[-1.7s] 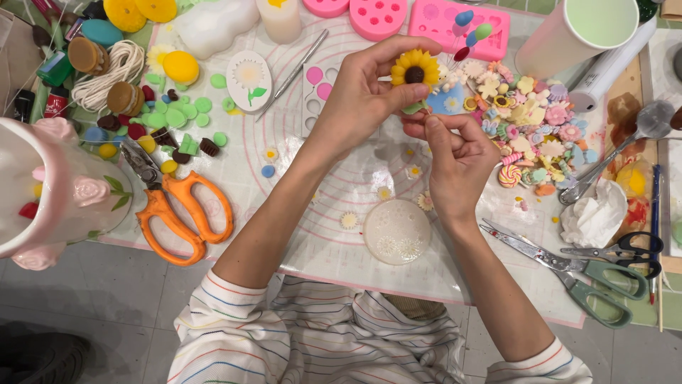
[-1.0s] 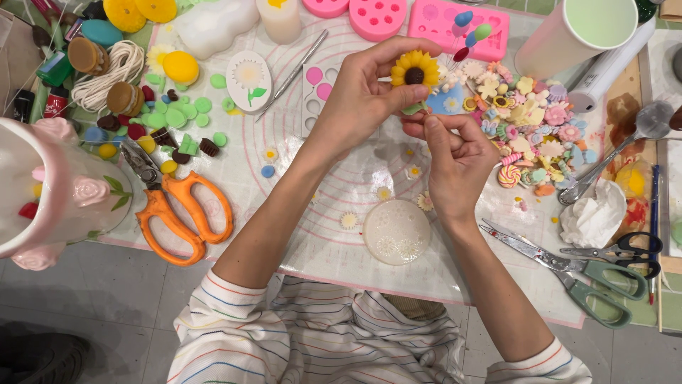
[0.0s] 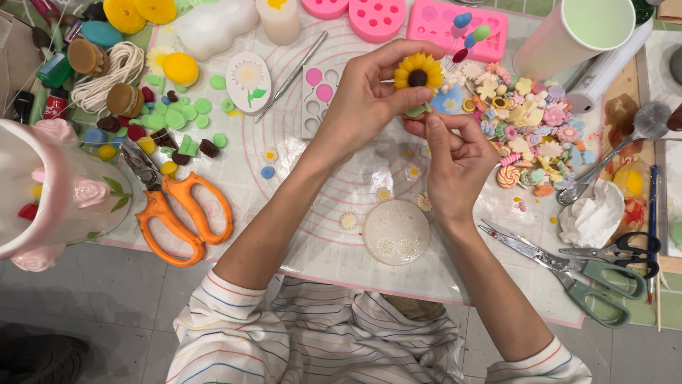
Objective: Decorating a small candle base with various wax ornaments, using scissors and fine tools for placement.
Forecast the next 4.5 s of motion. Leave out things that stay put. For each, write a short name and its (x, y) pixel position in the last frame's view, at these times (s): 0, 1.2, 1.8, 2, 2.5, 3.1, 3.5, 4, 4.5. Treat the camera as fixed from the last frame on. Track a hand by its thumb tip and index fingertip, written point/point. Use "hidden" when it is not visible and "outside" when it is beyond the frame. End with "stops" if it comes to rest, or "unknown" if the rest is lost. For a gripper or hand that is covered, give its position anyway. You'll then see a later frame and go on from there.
yellow wax sunflower: (418, 77) (418, 74) (420, 77) (418, 75) (376, 27) outside outside outside (361, 28)
thin metal needle tool: (294, 75) (294, 75) (294, 75) (294, 75) (294, 75) (290, 78) (286, 80) (331, 14) (442, 118)
left hand: (427, 94)/(439, 53) (431, 91)/(436, 49) (431, 93)/(438, 54) (431, 92)/(436, 51) (364, 34)/outside outside outside outside (365, 56)/outside
right hand: (433, 120)/(428, 118) (439, 117)/(433, 115) (441, 117)/(435, 116) (440, 115)/(434, 114) (387, 154)/(382, 145) (352, 156)/(353, 147) (280, 91)/(270, 82) (314, 46)/(306, 31) (437, 159)/(424, 109)

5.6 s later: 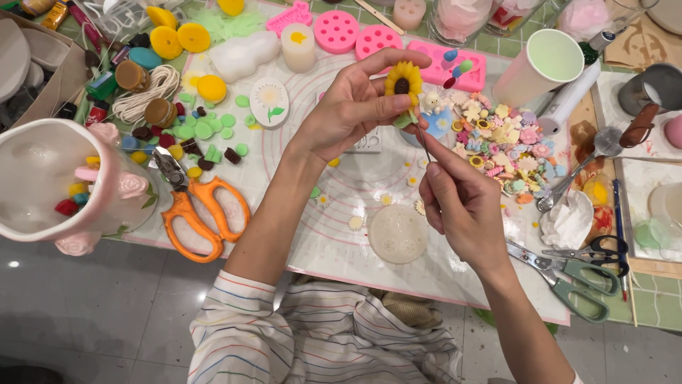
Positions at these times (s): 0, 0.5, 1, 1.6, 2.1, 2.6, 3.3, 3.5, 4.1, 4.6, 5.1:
yellow wax sunflower: (403, 85) (403, 85) (403, 85) (402, 87) (402, 85) (368, 59) (310, 69) (305, 72) (317, 87) stops
thin metal needle tool: (429, 160) (429, 161) (429, 160) (429, 158) (427, 155) (419, 185) (349, 181) (355, 185) stops
left hand: (406, 103)/(424, 60) (407, 105)/(423, 62) (409, 106)/(423, 62) (409, 107)/(423, 64) (408, 106)/(420, 64) (382, 78)/(386, 38) (325, 83)/(313, 54) (314, 86)/(300, 55) (371, 92)/(374, 86) (407, 119)/(409, 112) (402, 121)/(409, 111)
right hand: (432, 170)/(420, 133) (432, 171)/(422, 135) (430, 169)/(420, 133) (429, 167)/(419, 132) (427, 163)/(417, 130) (417, 177)/(406, 158) (327, 195)/(325, 185) (383, 171)/(391, 163) (396, 151)/(482, 96) (405, 150)/(474, 88) (403, 153)/(469, 86)

